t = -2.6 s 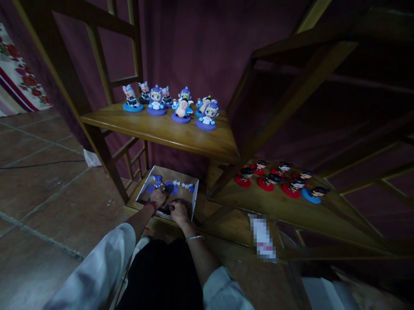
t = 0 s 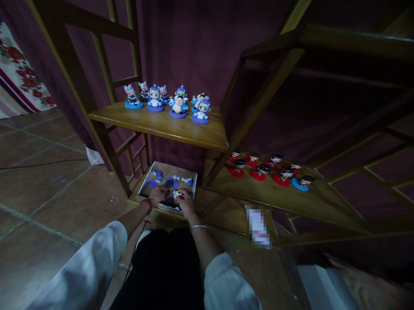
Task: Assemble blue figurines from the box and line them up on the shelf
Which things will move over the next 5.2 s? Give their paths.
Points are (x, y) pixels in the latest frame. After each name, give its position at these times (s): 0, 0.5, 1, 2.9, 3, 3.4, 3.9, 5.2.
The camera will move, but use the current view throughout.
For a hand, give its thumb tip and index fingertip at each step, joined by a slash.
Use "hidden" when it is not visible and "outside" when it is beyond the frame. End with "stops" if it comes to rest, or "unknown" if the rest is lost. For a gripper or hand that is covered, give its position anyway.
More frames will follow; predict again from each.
round purple figurine base: (153, 184) hidden hidden hidden (167, 189) (171, 192) (171, 193) (172, 196)

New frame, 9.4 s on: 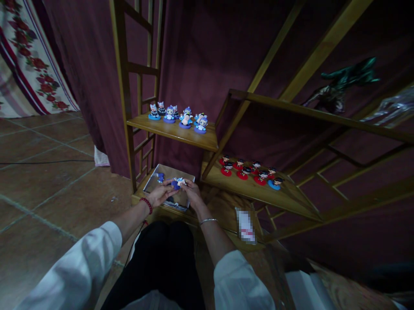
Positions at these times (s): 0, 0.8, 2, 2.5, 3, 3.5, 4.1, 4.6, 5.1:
left hand: (174, 188)/(175, 182) (173, 187)/(175, 181) (175, 187)/(177, 183) (176, 187)/(178, 183) (175, 187)/(177, 184) (173, 187)/(175, 185) (174, 189)/(175, 187) (174, 193)/(172, 191) (174, 193)/(172, 190)
right hand: (180, 184)/(180, 181) (179, 184)/(180, 178) (179, 184)/(179, 177) (181, 185)/(179, 178) (179, 185)/(175, 179) (177, 185)/(173, 179) (175, 185)/(172, 181) (175, 190)/(171, 186) (176, 190)/(172, 185)

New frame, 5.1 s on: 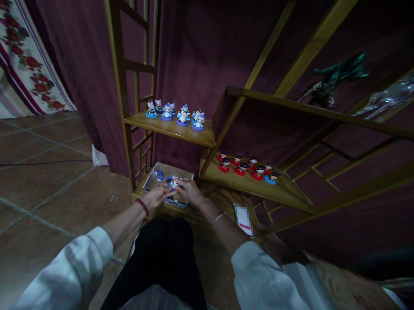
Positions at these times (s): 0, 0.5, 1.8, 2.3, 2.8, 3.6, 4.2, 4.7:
blue and white figurine: (173, 184) (175, 183) (176, 178) (176, 176) (176, 174) (179, 169) (180, 166) (181, 163)
round purple figurine base: (172, 189) (173, 187) (175, 184) (175, 183) (176, 180) (178, 175) (179, 172) (180, 169)
left hand: (173, 190)/(171, 187) (174, 189)/(173, 186) (175, 183)/(174, 181) (175, 182)/(174, 177) (177, 180)/(175, 176) (181, 178)/(180, 173) (180, 176)/(181, 168) (182, 173)/(181, 166)
right hand: (174, 187)/(171, 182) (175, 185)/(171, 180) (175, 182)/(175, 176) (176, 180)/(176, 176) (175, 181)/(176, 173) (177, 179)/(179, 169) (178, 176)/(180, 166) (178, 173)/(181, 163)

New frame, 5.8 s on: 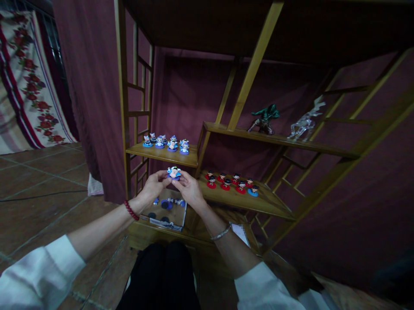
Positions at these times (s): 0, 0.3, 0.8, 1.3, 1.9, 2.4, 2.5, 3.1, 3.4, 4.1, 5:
blue and white figurine: (174, 172) (175, 169) (177, 162) (179, 156) (182, 152) stops
round purple figurine base: (173, 177) (174, 175) (177, 168) (179, 161) (182, 158) stops
left hand: (174, 179)/(173, 175) (174, 177)/(173, 172) (177, 170)/(176, 166) (178, 164)/(179, 160) (179, 159)/(179, 156) (180, 160)/(180, 158) stops
right hand: (172, 181)/(173, 172) (172, 179)/(174, 169) (175, 172)/(177, 162) (178, 165)/(181, 156) (180, 161)/(183, 152) (182, 161)/(185, 153) (182, 161)/(186, 154) (183, 161)/(185, 154) (184, 161)/(187, 152) (188, 163)/(185, 157) (187, 162)/(184, 159)

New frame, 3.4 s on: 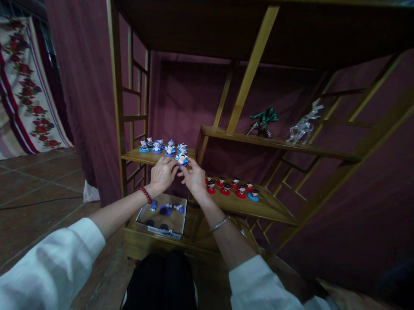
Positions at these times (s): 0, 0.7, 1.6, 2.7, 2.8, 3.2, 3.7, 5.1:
left hand: (177, 167)/(180, 166) (178, 166)/(180, 166) (178, 166)/(179, 166) (178, 166)/(179, 165) (178, 165)/(179, 165) (180, 165)/(173, 159) (183, 166)/(178, 158) (181, 165)/(177, 156)

